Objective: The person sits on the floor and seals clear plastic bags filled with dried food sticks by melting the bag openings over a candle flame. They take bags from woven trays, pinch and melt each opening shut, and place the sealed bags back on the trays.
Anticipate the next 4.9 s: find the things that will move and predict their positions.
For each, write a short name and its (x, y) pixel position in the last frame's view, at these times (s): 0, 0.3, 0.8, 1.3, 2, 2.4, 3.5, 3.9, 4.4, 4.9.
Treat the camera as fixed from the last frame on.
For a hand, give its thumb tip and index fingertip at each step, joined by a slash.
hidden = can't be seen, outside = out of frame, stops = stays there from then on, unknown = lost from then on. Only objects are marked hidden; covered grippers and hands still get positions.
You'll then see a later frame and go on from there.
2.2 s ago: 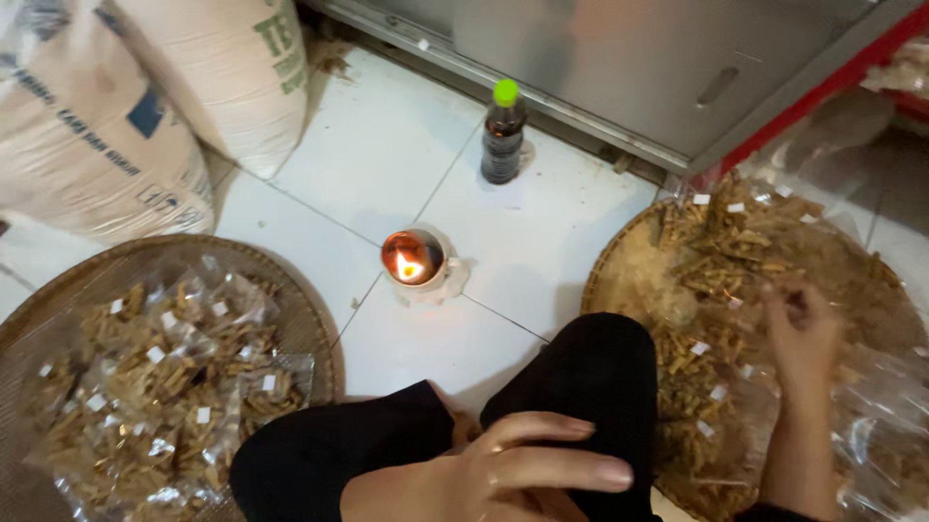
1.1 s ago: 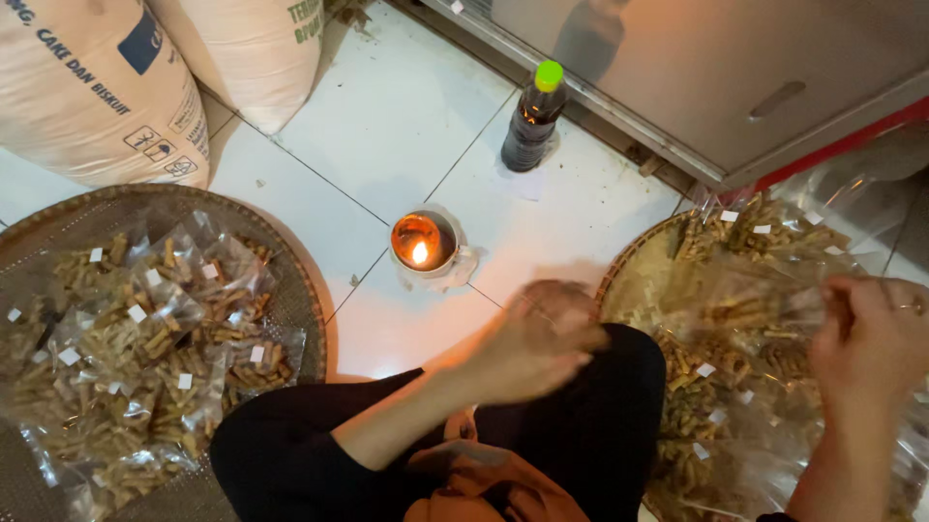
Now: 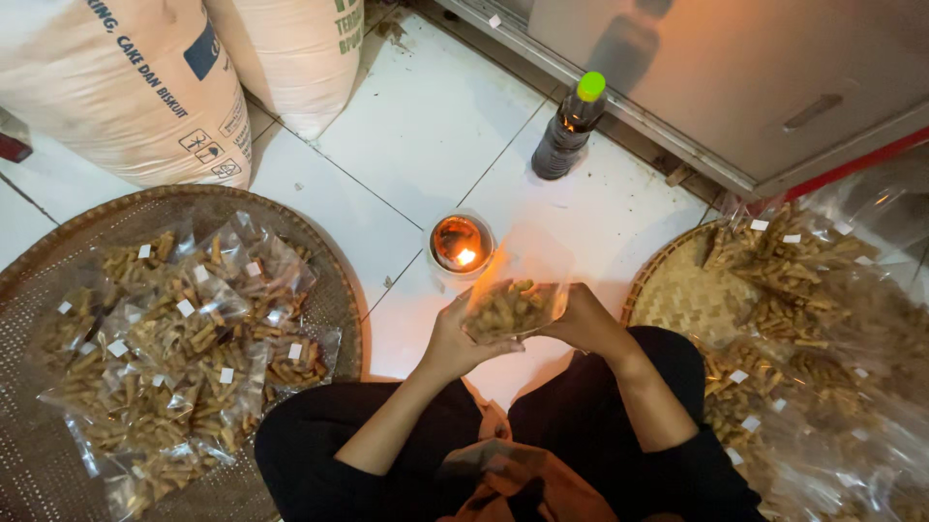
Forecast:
clear plastic bag of dried food sticks: (511, 309) (497, 312) (490, 330) (480, 322) (476, 304) (469, 301) (461, 286) stops
left hand: (522, 351)/(504, 288) (505, 343)/(487, 287) (494, 313)/(487, 304) (464, 295)/(471, 296) (448, 292)/(451, 278) (458, 291)/(445, 294) (451, 276)/(452, 274) (448, 274)/(449, 273) (447, 280)/(447, 277) (448, 290)/(445, 284)
right hand: (520, 332)/(513, 295) (521, 332)/(516, 296) (506, 304)/(503, 302) (515, 290)/(498, 298) (502, 279)/(488, 282) (481, 288)/(484, 281) (467, 273)/(469, 275) stops

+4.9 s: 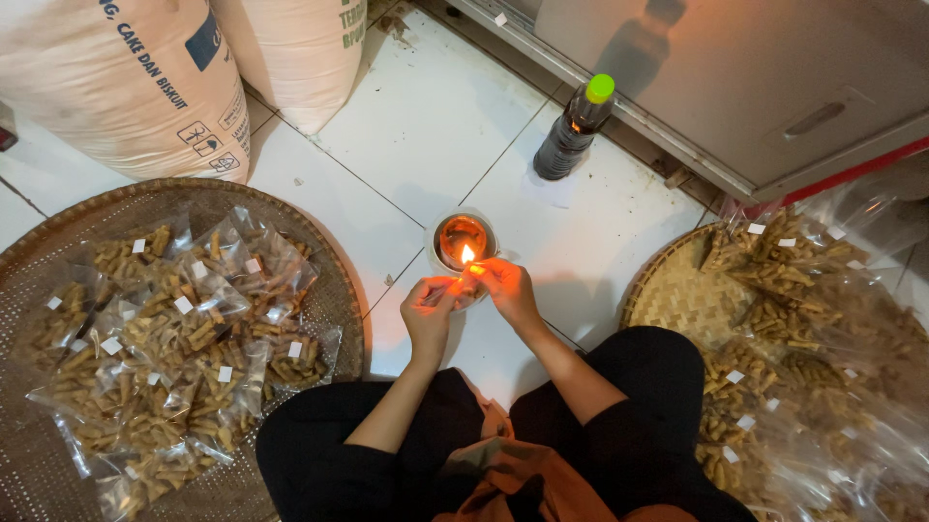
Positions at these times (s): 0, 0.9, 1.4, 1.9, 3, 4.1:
clear plastic bag of dried food sticks: (463, 291) (455, 301) (452, 305) (480, 303) (485, 291) (488, 287)
left hand: (454, 289)/(452, 283) (436, 295)/(440, 294) (432, 298)/(435, 300) (468, 300)/(471, 294) (460, 276)/(459, 275) (463, 272)/(463, 273)
right hand: (479, 269)/(471, 274) (474, 273)/(462, 282) (468, 274)/(457, 282) (480, 294)/(489, 288) (499, 258)/(494, 265) (520, 260)/(511, 272)

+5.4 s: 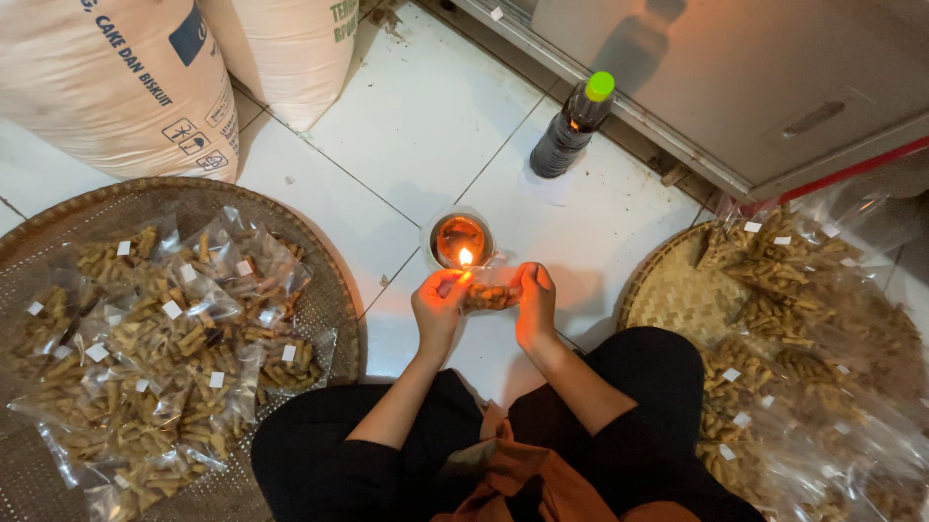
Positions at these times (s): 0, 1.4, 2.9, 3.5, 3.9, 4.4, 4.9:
clear plastic bag of dried food sticks: (491, 291) (330, 260) (204, 234) stops
clear plastic bag of dried food sticks: hidden hidden (729, 311) (629, 186) (652, 133) (642, 79) (545, 54)
left hand: (466, 279)/(465, 277) (290, 242)/(279, 247) (714, 241)/(738, 185) (643, 223)/(647, 143) (640, 216)/(646, 114) (628, 148)/(633, 67) (562, 113)/(547, 16)
right hand: (533, 263)/(521, 278) (643, 310)/(649, 305) (826, 297)/(826, 283) (692, 177)/(841, 74) (638, 189)/(649, 157) (630, 145)/(656, 74) (568, 91)/(588, 33)

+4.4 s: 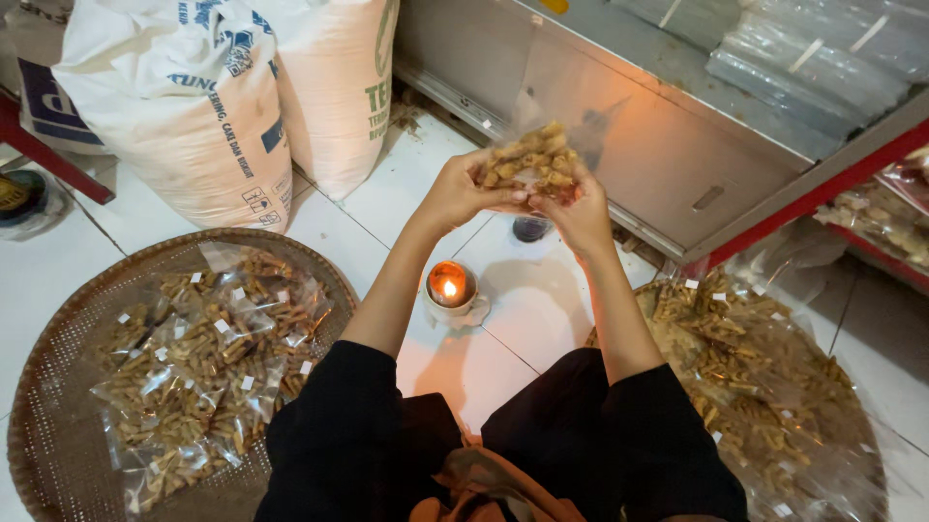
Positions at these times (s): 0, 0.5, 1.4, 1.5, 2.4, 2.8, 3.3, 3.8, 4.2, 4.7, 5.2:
clear plastic bag of dried food sticks: (531, 162) (474, 148) (503, 172) (501, 171) (461, 199) (514, 220) (548, 264) (479, 223) (499, 259) (522, 247) (478, 229)
left hand: (521, 197)/(524, 156) (474, 175)/(469, 131) (511, 172)/(507, 135) (508, 174)/(502, 133) (467, 168)/(461, 160) (504, 169)/(507, 178) (544, 255)/(548, 253) (458, 214)/(477, 179) (507, 233)/(505, 221) (504, 188)/(519, 182) (432, 194)/(450, 196)
right hand: (532, 198)/(545, 161) (491, 168)/(504, 139) (528, 145)/(534, 125) (522, 148)/(529, 130) (486, 156)/(483, 164) (585, 156)/(555, 176) (525, 252)/(531, 200) (498, 204)/(496, 205) (536, 210)/(529, 213) (574, 197)/(566, 191) (540, 199)/(520, 197)

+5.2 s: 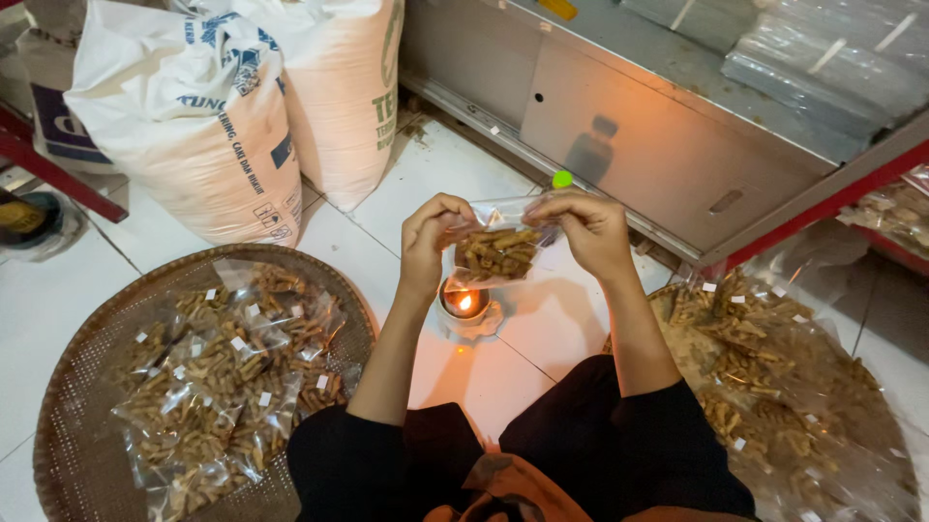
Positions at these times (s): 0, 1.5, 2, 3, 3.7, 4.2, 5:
clear plastic bag of dried food sticks: (496, 249) (452, 270) (471, 281) (485, 290) (483, 372) (470, 357) (469, 351)
left hand: (449, 216)/(467, 218) (447, 232)/(430, 216) (440, 254)/(445, 237) (467, 243)/(465, 240) (479, 323)/(477, 319) (471, 314)/(468, 312) (462, 314)/(458, 312)
right hand: (558, 217)/(539, 216) (487, 255)/(479, 208) (507, 231)/(495, 232) (521, 243)/(509, 254) (490, 322)/(484, 328) (476, 311)/(472, 317) (471, 309)/(470, 313)

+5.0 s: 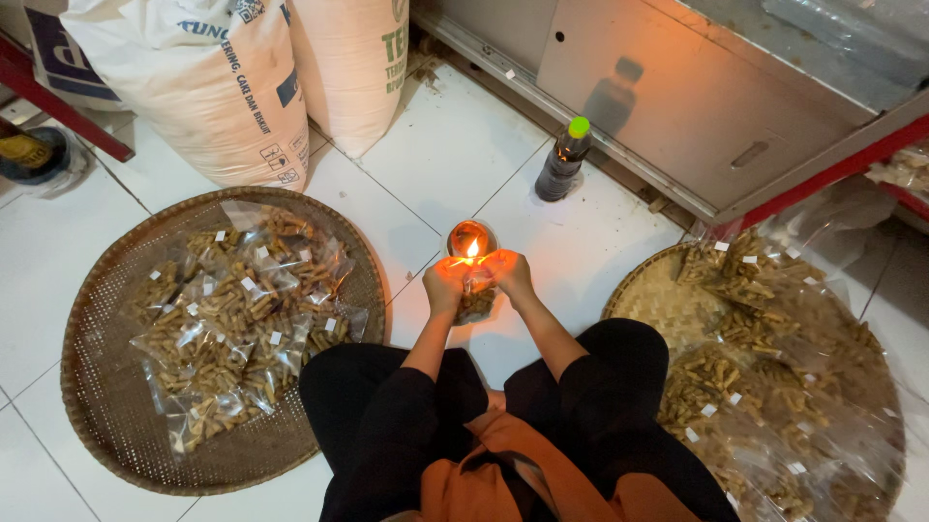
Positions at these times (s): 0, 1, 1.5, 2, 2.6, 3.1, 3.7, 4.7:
clear plastic bag of dried food sticks: (475, 296) (468, 287) (462, 285) (458, 288) (451, 288) (448, 290) (470, 291) (479, 275)
left hand: (469, 259)/(466, 257) (457, 259)/(459, 256) (452, 261)/(454, 260) (447, 263)/(448, 264) (440, 264)/(442, 265) (436, 266)/(438, 267) (465, 278)/(465, 278) (470, 262)/(467, 262)
right hand: (479, 255)/(478, 259) (475, 256)/(474, 260) (469, 257)/(466, 256) (470, 253)/(465, 255) (467, 253)/(462, 254) (461, 255)/(456, 256) (479, 279)/(487, 261) (490, 256)/(485, 258)

